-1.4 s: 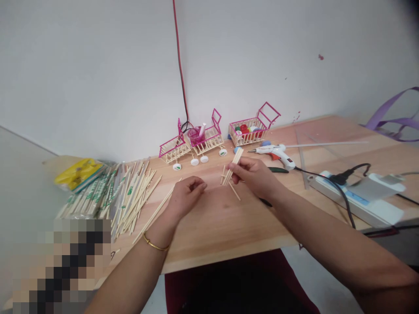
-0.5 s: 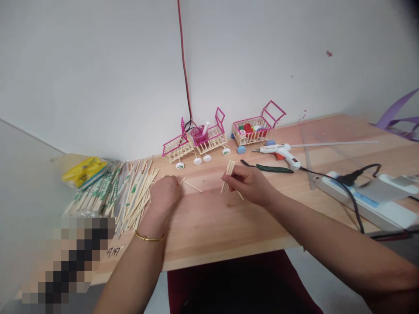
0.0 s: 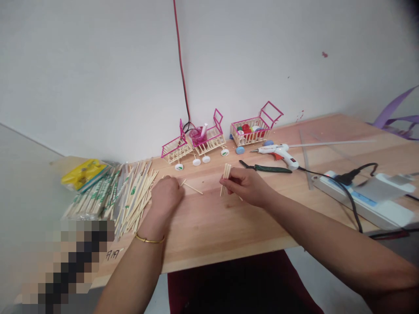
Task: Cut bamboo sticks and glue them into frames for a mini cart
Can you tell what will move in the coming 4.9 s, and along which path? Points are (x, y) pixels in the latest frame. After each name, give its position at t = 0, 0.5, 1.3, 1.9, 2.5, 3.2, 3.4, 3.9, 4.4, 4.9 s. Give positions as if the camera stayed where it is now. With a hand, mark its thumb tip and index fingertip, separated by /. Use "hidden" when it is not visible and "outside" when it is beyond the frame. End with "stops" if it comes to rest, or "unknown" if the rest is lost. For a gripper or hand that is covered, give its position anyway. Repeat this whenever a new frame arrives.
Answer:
bunch of short bamboo sticks: (225, 180) (224, 180) (221, 192) (215, 188) (218, 188) (219, 190) (219, 191) (218, 190) (221, 180) (220, 188)
long bamboo stick: (182, 184) (195, 183) (188, 182) (209, 183) (214, 186) (215, 182) (214, 181) (213, 180) (212, 184) (212, 188)
left hand: (177, 187)/(177, 190) (196, 183)/(199, 183) (214, 195)/(217, 202) (212, 186)/(214, 186) (218, 193)/(217, 195) (220, 196)/(221, 196) (218, 191)/(219, 192) (217, 191)/(217, 192) stops
right hand: (222, 181)/(227, 189) (220, 181)/(227, 190) (217, 195)/(222, 200) (214, 197)/(219, 201) (217, 201)/(219, 203) (217, 202)/(218, 202) (216, 201)/(217, 202) (218, 201)/(220, 200) (222, 193)/(226, 194) (219, 190)/(218, 189)

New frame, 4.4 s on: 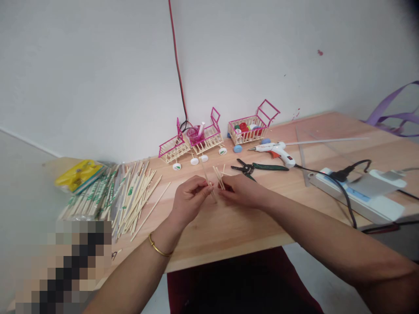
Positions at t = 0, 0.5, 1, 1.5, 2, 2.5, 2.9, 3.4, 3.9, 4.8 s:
dark-handled cutting pliers: (251, 170) (251, 170) (251, 170) (251, 170) (251, 170) (251, 170) (252, 174) (246, 170) (231, 184) (227, 195)
bunch of short bamboo sticks: (219, 179) (218, 187) (215, 186) (215, 188) (215, 185) (214, 183) (219, 191) (219, 191) (219, 191) hidden
long bamboo stick: (209, 183) (210, 187) (212, 181) (211, 178) (210, 180) (208, 182) (196, 171) (196, 173) (210, 182) (221, 192)
left hand: (213, 187)/(212, 192) (214, 187)/(214, 190) (215, 190)/(215, 192) (214, 189)/(217, 190) (214, 189)/(217, 189) (210, 186)/(214, 185) (201, 178)/(203, 178) (200, 177)/(200, 177) (214, 190)/(216, 192) (217, 196)/(225, 198)
right hand: (220, 191)/(224, 193) (217, 189)/(216, 188) (210, 198)/(211, 201) (210, 199)/(210, 200) (211, 199)/(210, 201) (214, 195)/(216, 193) (246, 182)/(256, 170) (244, 171)/(239, 157) (229, 194)/(215, 175) (231, 201)/(211, 185)

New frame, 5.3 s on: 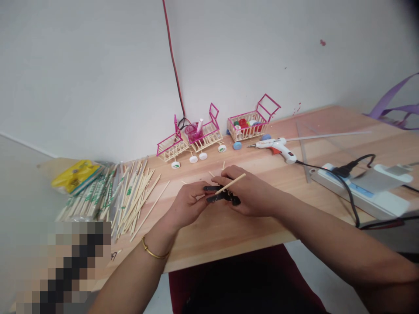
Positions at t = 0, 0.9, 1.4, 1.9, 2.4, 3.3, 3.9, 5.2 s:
dark-handled cutting pliers: (225, 194) (221, 189) (222, 189) (221, 188) (221, 189) (223, 190) (223, 191) (254, 171)
long bamboo stick: (221, 189) (219, 183) (221, 182) (220, 181) (221, 181) (221, 183) (222, 185) (201, 171)
left hand: (216, 195)/(222, 199) (214, 189)/(215, 195) (216, 191)/(216, 194) (214, 190)/(216, 193) (216, 191)/(218, 193) (216, 191)/(216, 197) (215, 191)/(215, 201) (209, 179)/(215, 186)
right hand: (229, 199)/(210, 182) (223, 195)/(211, 181) (226, 196)/(217, 186) (222, 195)/(213, 183) (220, 197)/(213, 185) (223, 198)/(215, 189) (223, 198)/(215, 189) (214, 196)/(215, 197)

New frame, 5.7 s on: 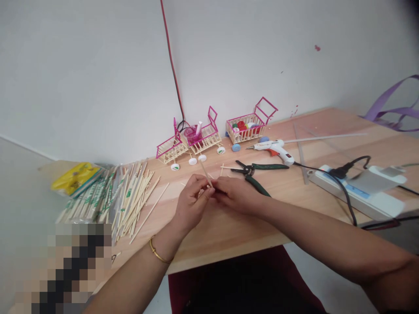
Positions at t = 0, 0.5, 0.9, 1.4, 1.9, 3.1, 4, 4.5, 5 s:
dark-handled cutting pliers: (252, 173) (252, 173) (252, 173) (252, 173) (252, 173) (252, 176) (223, 183) (218, 190) (234, 162)
long bamboo stick: (208, 177) (210, 181) (211, 179) (210, 179) (210, 179) (188, 172) (198, 175) (202, 180) (194, 169)
left hand: (213, 189)/(218, 184) (214, 190)/(218, 188) (215, 191)/(220, 189) (215, 190)/(219, 190) (214, 190)/(217, 193) (190, 173)/(193, 173) (204, 186)/(209, 187) (206, 186)/(207, 187) (198, 177)/(201, 178)
right hand: (212, 194)/(209, 193) (212, 195)/(213, 194) (212, 197)/(215, 197) (213, 197)/(217, 197) (212, 196)/(216, 198) (248, 185)/(254, 166) (235, 180)/(221, 175) (232, 186)/(211, 188) (233, 181)/(220, 162)

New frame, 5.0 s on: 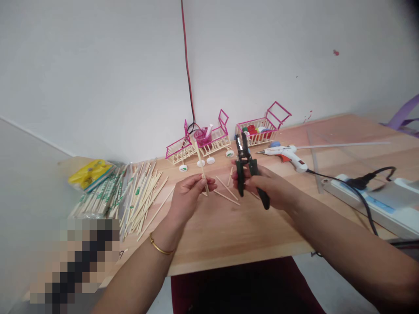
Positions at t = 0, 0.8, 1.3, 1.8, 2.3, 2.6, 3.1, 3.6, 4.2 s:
dark-handled cutting pliers: (247, 166) (224, 188) stops
long bamboo stick: (203, 171) (214, 182) (216, 179) (217, 180) (217, 180) (217, 179) (219, 180) (217, 178) (219, 181)
left hand: (208, 179)/(210, 180) (213, 186)/(218, 189) (211, 186)/(217, 189) (210, 187)/(216, 190) (211, 188)/(216, 193) (213, 186)/(216, 190) (215, 186)/(214, 199) (216, 187)/(213, 184) (216, 188)/(216, 196)
right hand: (244, 185)/(230, 165) (235, 203)/(220, 172) (235, 203)/(221, 173) (236, 202)/(221, 175) (234, 201)/(221, 173) (233, 200)/(219, 173) (235, 202)/(220, 175) stops

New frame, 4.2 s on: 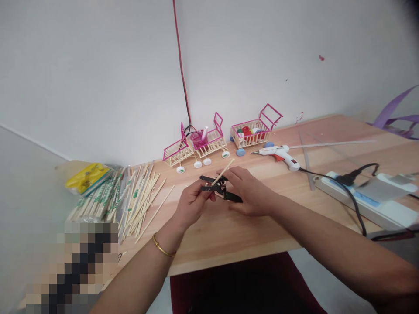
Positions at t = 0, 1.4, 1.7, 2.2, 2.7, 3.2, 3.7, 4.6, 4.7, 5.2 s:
right hand: (232, 202)/(216, 175) (231, 203)/(216, 177) (231, 203)/(217, 177) (230, 202)/(217, 181) stops

